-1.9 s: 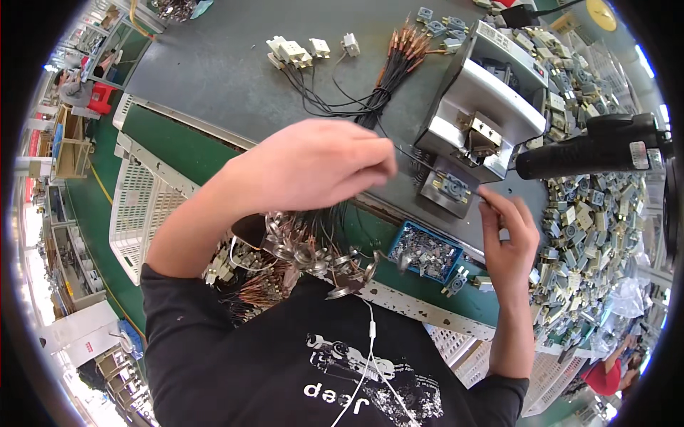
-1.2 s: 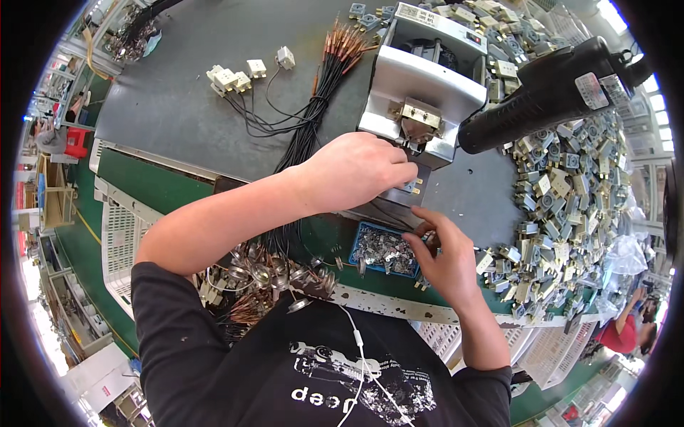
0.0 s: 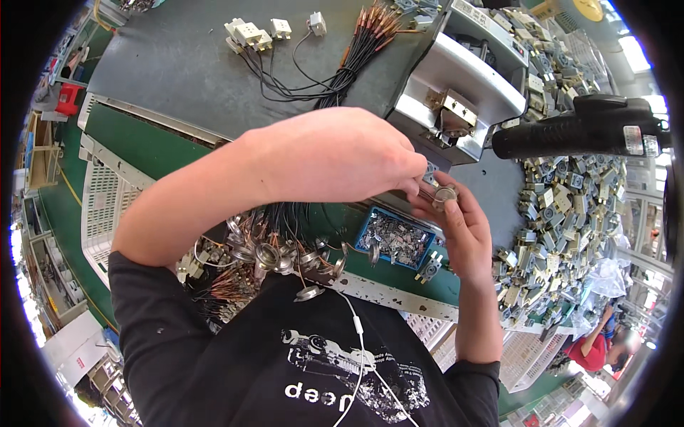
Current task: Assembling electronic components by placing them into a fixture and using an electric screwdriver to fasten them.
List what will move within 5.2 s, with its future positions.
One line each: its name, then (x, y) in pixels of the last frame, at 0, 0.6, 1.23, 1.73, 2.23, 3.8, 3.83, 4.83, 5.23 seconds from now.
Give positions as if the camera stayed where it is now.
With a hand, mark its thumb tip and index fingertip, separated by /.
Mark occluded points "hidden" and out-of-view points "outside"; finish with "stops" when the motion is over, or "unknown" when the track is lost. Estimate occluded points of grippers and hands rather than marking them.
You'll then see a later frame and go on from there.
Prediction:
black electric screwdriver: (579, 133) (579, 133) (579, 133) (579, 133) (600, 190) (567, 153) (570, 165) (541, 168) (558, 193)
metal disc with black lead: (445, 197) (430, 201) (424, 211) (430, 174) stops
left hand: (401, 193)/(394, 176) (384, 192)/(394, 185) (397, 215)/(399, 193) (415, 183)/(425, 163) (406, 178)/(416, 160) (405, 179)/(418, 162) stops
right hand: (447, 199)/(433, 173) (435, 200)/(424, 191) (428, 220)/(424, 197) (617, 221)/(657, 211) unknown

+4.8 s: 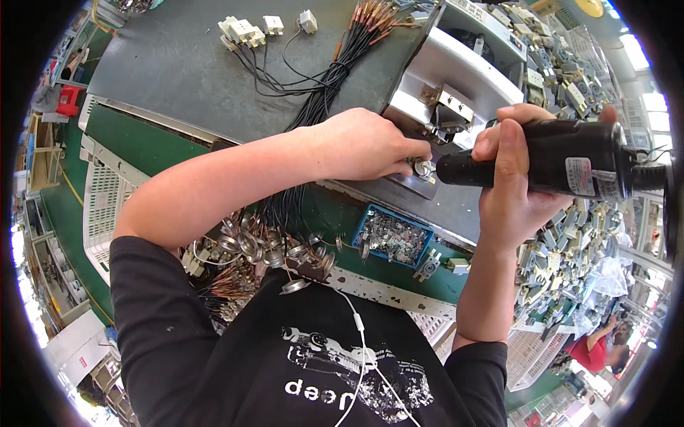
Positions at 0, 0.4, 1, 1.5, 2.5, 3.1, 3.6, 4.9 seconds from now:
black electric screwdriver: (540, 161) (557, 186) (581, 162) (567, 130) (566, 168) (539, 145) (530, 128) (584, 145)
metal disc with black lead: (423, 168) (425, 168) (425, 168) (425, 168) (422, 166) (416, 169) (418, 167) (413, 178)
gray and cream switch housing: (424, 171) (424, 171) (424, 171) (424, 171) (424, 171) (424, 171) (424, 171) (414, 183)
left hand: (403, 174)/(416, 158) (403, 174)/(418, 161) (396, 237)/(404, 232) (407, 237)/(410, 232) (400, 174)/(402, 167) (395, 173)/(400, 167) (396, 174)/(398, 167) (394, 186)/(417, 174)
right hand: (503, 119)/(591, 100) (519, 121)/(594, 94) (602, 125)/(660, 141) (560, 79)/(635, 94) (545, 111)/(630, 111) (486, 100)/(597, 85) (480, 89)/(583, 65) (580, 105)/(620, 107)

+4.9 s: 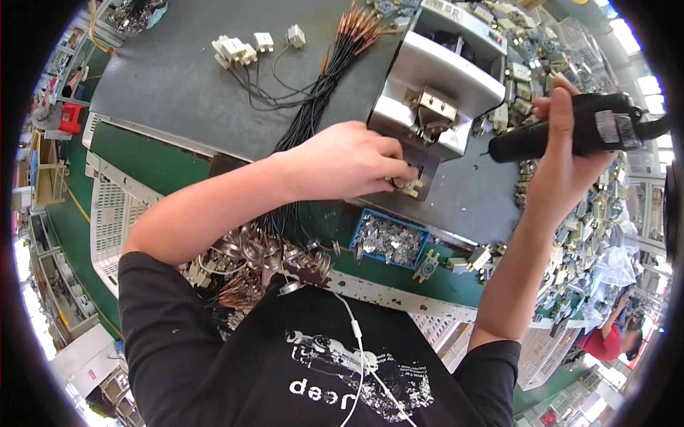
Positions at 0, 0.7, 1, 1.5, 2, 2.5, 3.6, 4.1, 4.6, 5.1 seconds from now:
black electric screwdriver: (566, 131) (558, 111) stops
gray and cream switch housing: (406, 186) (224, 80) stops
gray and cream switch housing: hidden hidden hidden (501, 152) (498, 177) (458, 195) (412, 168) stops
metal disc with black lead: hidden hidden hidden hidden hidden hidden hidden (344, 250) (417, 247) (451, 226)
left hand: (386, 190)/(408, 177) (329, 221)/(329, 212) (322, 217)/(328, 212) (323, 222)/(329, 217) (345, 224)/(345, 212) (335, 146)/(346, 134) (258, 203)/(266, 208) (259, 212)/(266, 216) (311, 192)/(320, 179) (392, 174)/(403, 163)
right hand: (558, 92)/(601, 89) (541, 161)/(547, 146) (503, 151)/(508, 136) (499, 159)/(507, 141) (510, 183)/(501, 162) (453, 198)/(450, 173) (327, 231)/(301, 222) (344, 239)/(317, 235) (376, 249)/(403, 235) (426, 216)/(430, 208)

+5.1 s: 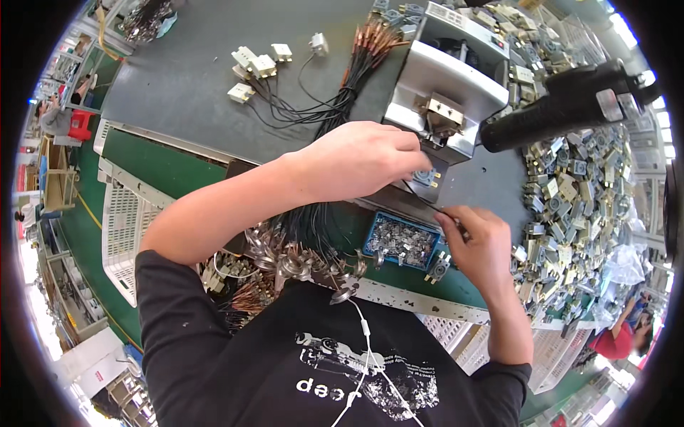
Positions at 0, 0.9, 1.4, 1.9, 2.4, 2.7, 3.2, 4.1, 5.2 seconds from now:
black electric screwdriver: (558, 110) (558, 110) (558, 110) (558, 110) (558, 110) (558, 110) (558, 110) (567, 145) (526, 86)
metal disc with black lead: (462, 230) (461, 233) (449, 212) (469, 200) (440, 203) (426, 209) (440, 173) (423, 178) (426, 178)
left hand: (404, 180)/(414, 169) (407, 216)/(420, 201) (389, 193)/(395, 187) (408, 209)/(414, 196) (394, 199)/(392, 190) (404, 208)/(394, 190) (416, 185)/(437, 163) (405, 182)/(420, 167) (404, 183)/(426, 171)
right hand: (437, 220)/(441, 213) (444, 242)/(456, 215) (448, 215)/(433, 195) (475, 201)/(464, 178) (432, 214)/(429, 193) (424, 218)/(420, 197) (526, 186)/(541, 153) (591, 97)/(613, 70) (492, 50)/(578, 25)

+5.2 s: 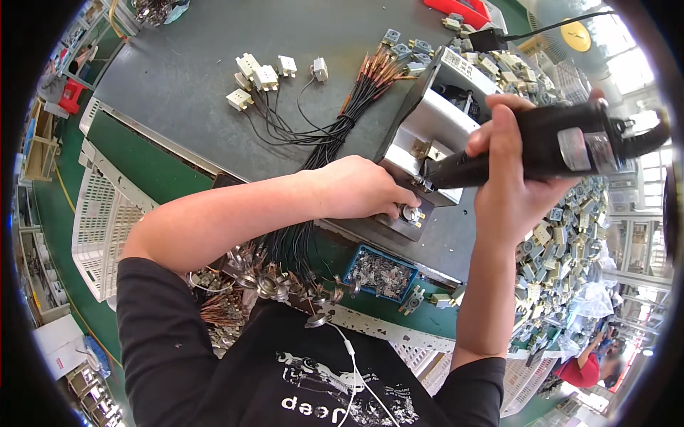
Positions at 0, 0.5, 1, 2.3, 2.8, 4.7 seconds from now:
black electric screwdriver: (529, 149) (526, 205) (517, 203) (556, 248) (540, 195) (522, 191)
left hand: (390, 216)/(412, 206) (395, 214)/(410, 203) (395, 214)/(412, 203) (376, 274)/(376, 271) (388, 276)/(397, 270) (386, 217)/(391, 212)
right hand: (507, 113)/(587, 96) (514, 171)/(588, 152) (497, 168)/(577, 146) (609, 233)/(607, 191) (549, 162)/(621, 169) (481, 155)/(577, 137)

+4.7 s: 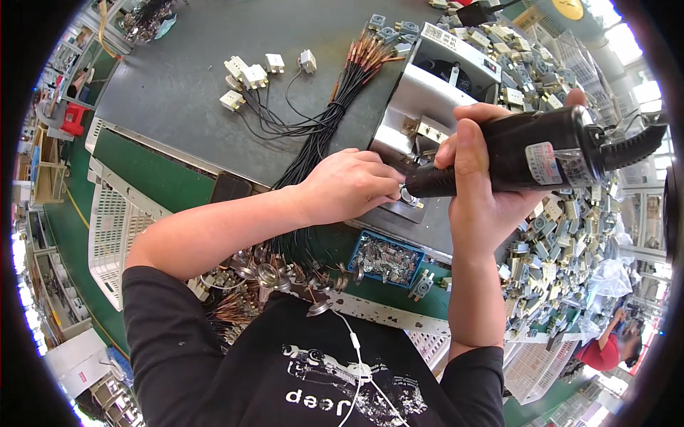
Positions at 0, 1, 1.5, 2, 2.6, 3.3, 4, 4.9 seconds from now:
black electric screwdriver: (513, 157) (473, 141) (549, 179) (551, 138) stops
gray and cream switch housing: (411, 199) (411, 199) (412, 214) (276, 47) (232, 90) stops
metal disc with black lead: (408, 193) (410, 194) (413, 207) hidden hidden hidden hidden hidden
gray and cream switch housing: hidden hidden hidden (552, 210) (534, 191) (441, 216) (401, 191) (390, 198)
left hand: (386, 202)/(390, 196) (395, 199)/(391, 179) (396, 214)/(412, 201) (287, 76)/(288, 46) (339, 171)/(350, 156) (350, 188)/(362, 174) (355, 182)/(361, 169) (366, 193)/(369, 179)
right hand: (462, 122)/(570, 94) (406, 133)/(503, 55) (539, 146)/(598, 130) (545, 196)/(566, 180) (527, 199)/(533, 187) (439, 233)/(454, 209) (410, 208)/(414, 195) (388, 190)/(391, 194)

